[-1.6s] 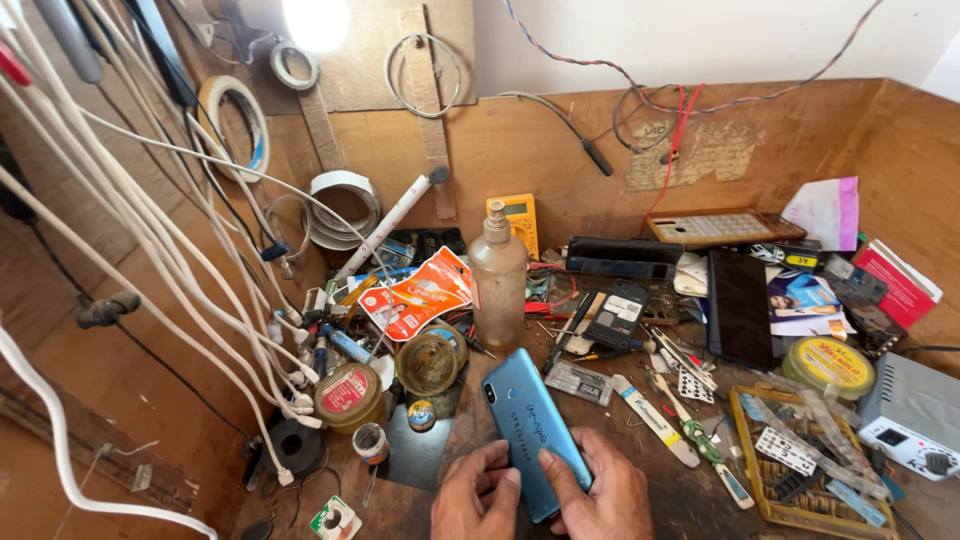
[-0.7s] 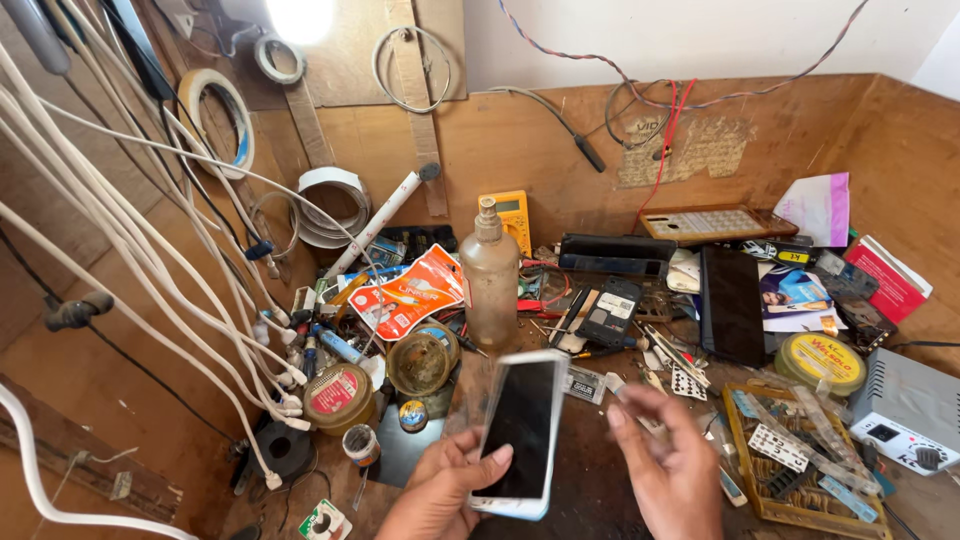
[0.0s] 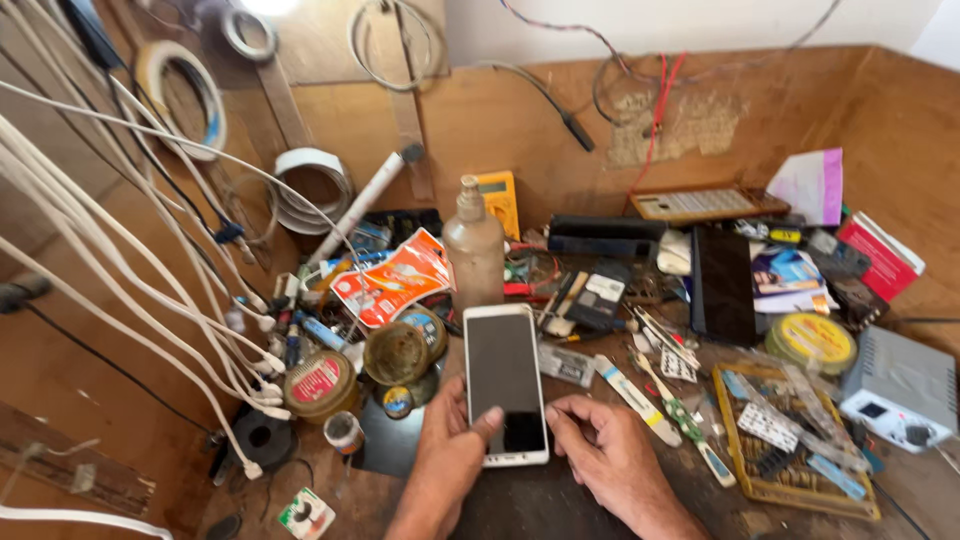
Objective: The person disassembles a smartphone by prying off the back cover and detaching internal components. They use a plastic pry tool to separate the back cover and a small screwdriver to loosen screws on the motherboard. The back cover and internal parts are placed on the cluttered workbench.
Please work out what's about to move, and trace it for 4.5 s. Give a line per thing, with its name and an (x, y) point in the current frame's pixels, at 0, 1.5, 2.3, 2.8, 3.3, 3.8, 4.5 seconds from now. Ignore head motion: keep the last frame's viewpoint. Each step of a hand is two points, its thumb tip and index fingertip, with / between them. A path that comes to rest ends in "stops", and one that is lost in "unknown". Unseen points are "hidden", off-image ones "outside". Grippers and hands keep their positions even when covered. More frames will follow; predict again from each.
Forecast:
left hand: (501, 411)/(488, 372) (497, 412)/(504, 390) (461, 357)/(499, 392) (461, 359)/(497, 409) (466, 364)/(509, 410) (468, 363)/(506, 409) (473, 353)/(506, 405)
right hand: (551, 416)/(543, 423) (559, 427)/(549, 434) (557, 429)/(550, 438) (610, 415)/(599, 400) (614, 415)/(625, 403) (629, 388)/(632, 385) (622, 407)/(620, 387)

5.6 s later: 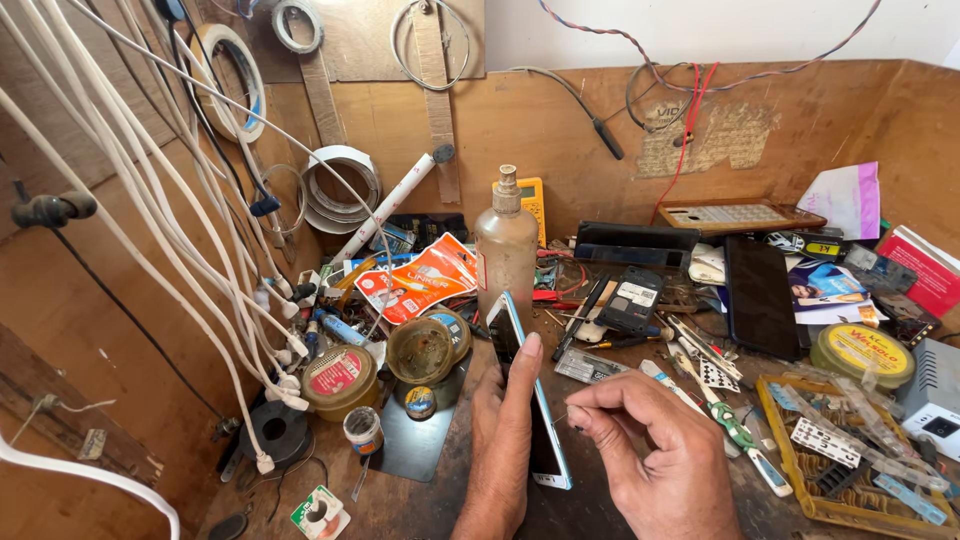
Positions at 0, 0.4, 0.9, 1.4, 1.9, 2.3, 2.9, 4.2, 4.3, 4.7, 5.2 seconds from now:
thin metal SIM ejector pin: hidden hidden hidden hidden (619, 412) (594, 424) (586, 437) (612, 429) (622, 423) (635, 404) hidden
left hand: (528, 347)/(544, 379) (527, 345)/(543, 381) (540, 343)/(547, 378) (569, 354)/(552, 383) (586, 362)/(544, 383) (560, 352)/(560, 372) (554, 352)/(554, 380) (569, 351)/(510, 349) (570, 352)/(517, 361) (589, 362)/(527, 379) (596, 370)/(529, 385)
right hand: (580, 413)/(579, 401) (579, 413)/(581, 404) (586, 414)/(587, 407) (610, 408)/(601, 405) (638, 407)/(625, 394) (613, 430)/(613, 421) (605, 448)/(610, 437) (615, 437)/(624, 447) (627, 430)/(638, 435) (651, 411)/(659, 400) (610, 443)/(621, 435)

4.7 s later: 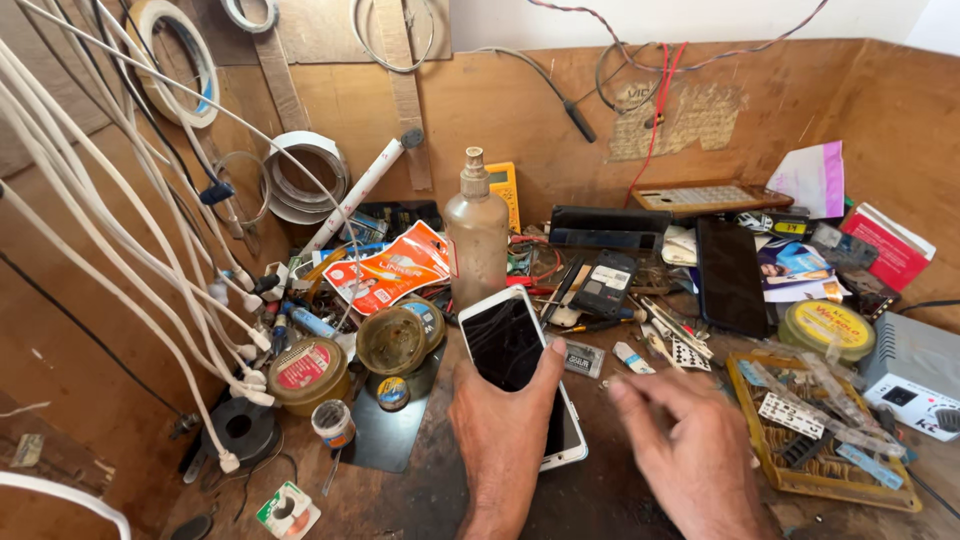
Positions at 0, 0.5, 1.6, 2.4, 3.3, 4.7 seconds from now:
left hand: (557, 344)/(498, 363) (565, 352)/(500, 369) (551, 340)/(502, 348) (552, 338)/(502, 345) (556, 338)/(489, 348) (552, 334)/(514, 341)
right hand: (620, 390)/(628, 379) (581, 424)/(591, 415) (567, 385)/(575, 403) (573, 393)/(566, 405) (565, 381)/(569, 407) (649, 365)/(659, 363)

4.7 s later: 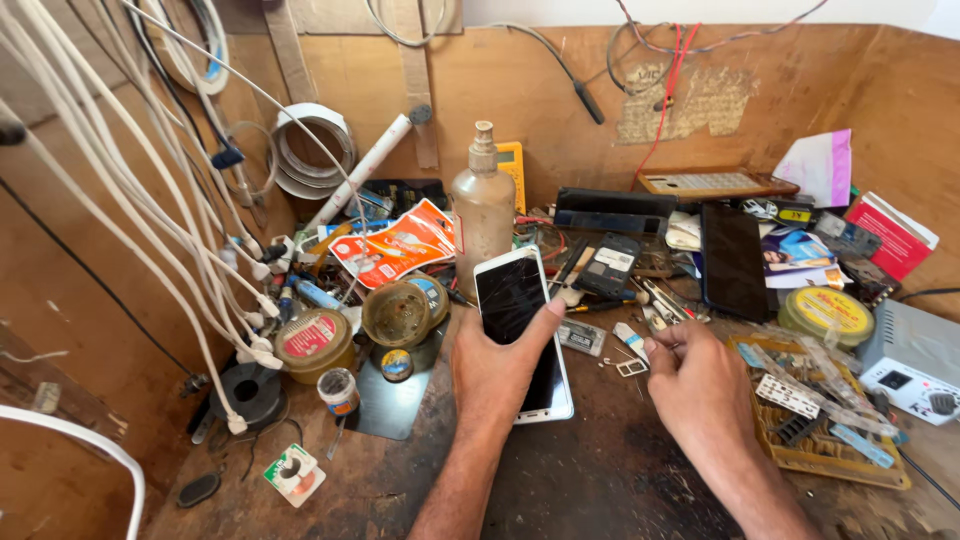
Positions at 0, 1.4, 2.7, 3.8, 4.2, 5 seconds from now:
smartphone with white front: (523, 333) (609, 326) (518, 344) stops
blue phone back cover: hidden (612, 320) (522, 344) stops
left hand: (556, 306)/(518, 314) (599, 331)/(573, 311) (475, 277)/(504, 305) (484, 281)/(497, 287) (479, 284)/(481, 282) (464, 283)/(479, 281)
right hand: (650, 342)/(659, 342) (632, 342)/(635, 310) (580, 412)/(579, 387) (587, 417)/(583, 385) (583, 423)/(580, 392) (577, 421)/(573, 396)

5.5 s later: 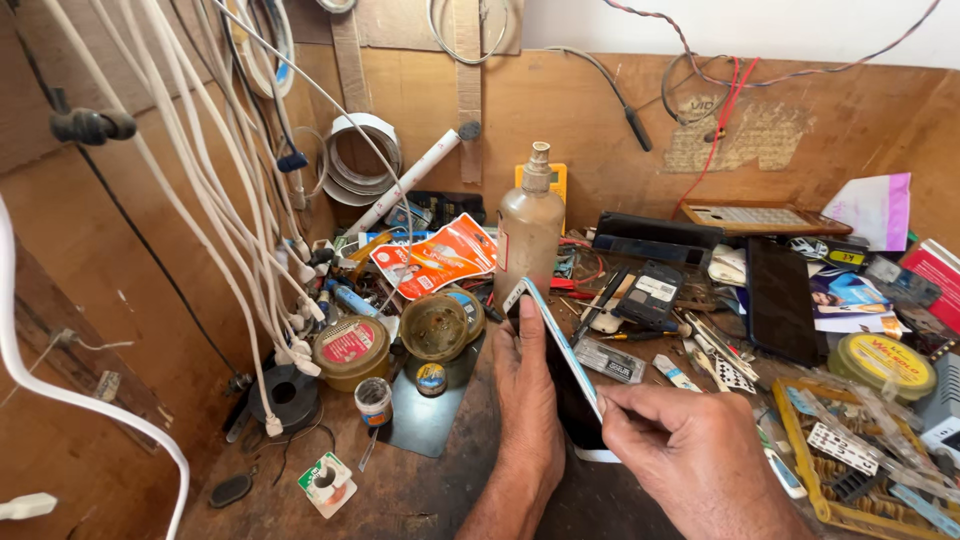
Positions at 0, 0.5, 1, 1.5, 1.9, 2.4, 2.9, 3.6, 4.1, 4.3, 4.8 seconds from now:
smartphone with white front: (562, 370) (565, 369) (564, 365) (546, 375) (558, 377) (567, 381) (574, 383) (579, 386) (576, 386) (575, 388) (583, 389)
blue phone back cover: (569, 357) (573, 360) (571, 363) (569, 360) (588, 345) (628, 351) (651, 357) (664, 369) (664, 384) (664, 389) (696, 343)
small blue speaker module: hidden hidden hidden (576, 451) (584, 447) (591, 451) (598, 455) (601, 458) (595, 461) (596, 460) (606, 456)
left hand: (520, 307)/(529, 304) (550, 309)/(543, 303) (542, 310)/(558, 310) (515, 310)/(567, 306) (506, 309)/(568, 306) (510, 311)/(567, 308) (516, 313)/(571, 310) (519, 313)/(572, 303) (520, 320)/(575, 318) (519, 320)/(576, 322) (562, 331)/(580, 319)
right hand: (611, 422)/(605, 394) (594, 382)/(598, 357) (603, 391)/(590, 375) (577, 412)/(579, 380) (605, 396)/(600, 383) (669, 384)/(630, 391) (710, 387)/(663, 379) (728, 387)/(674, 378) (733, 395)/(688, 383) (722, 401)/(688, 389) (746, 345)/(720, 335)

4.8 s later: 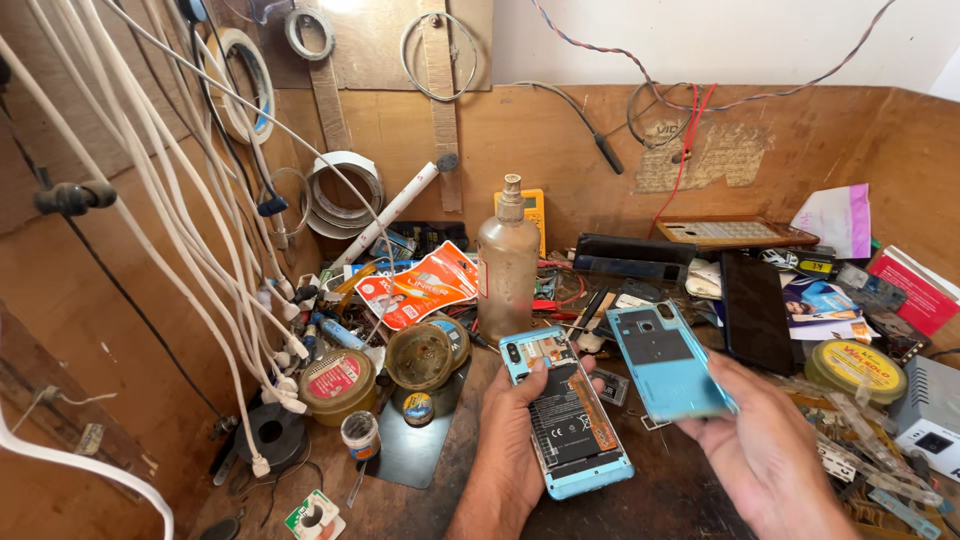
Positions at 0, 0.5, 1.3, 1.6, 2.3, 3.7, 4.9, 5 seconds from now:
smartphone with white front: (564, 413) (569, 407) (563, 405) (559, 404) (548, 404) stops
blue phone back cover: (669, 361) (636, 359) (631, 388) (638, 374) (628, 378) stops
small blue speaker module: (590, 478) (597, 479) (597, 475) (598, 466) (599, 455) (617, 428) hidden hidden
left hand: (540, 356)/(558, 342) (547, 356)/(559, 338) (537, 356)/(546, 339) (515, 346)/(542, 338) (494, 352)/(522, 342) (492, 352)/(526, 342) (504, 353)/(539, 345) (505, 347)/(541, 342)
right hand: (720, 359)/(696, 350) (680, 370)/(686, 333) (663, 389)/(668, 358) (676, 374)/(684, 344) (667, 369)/(700, 330) (627, 434)/(623, 409) (624, 442)/(655, 435) (613, 457)/(640, 444)

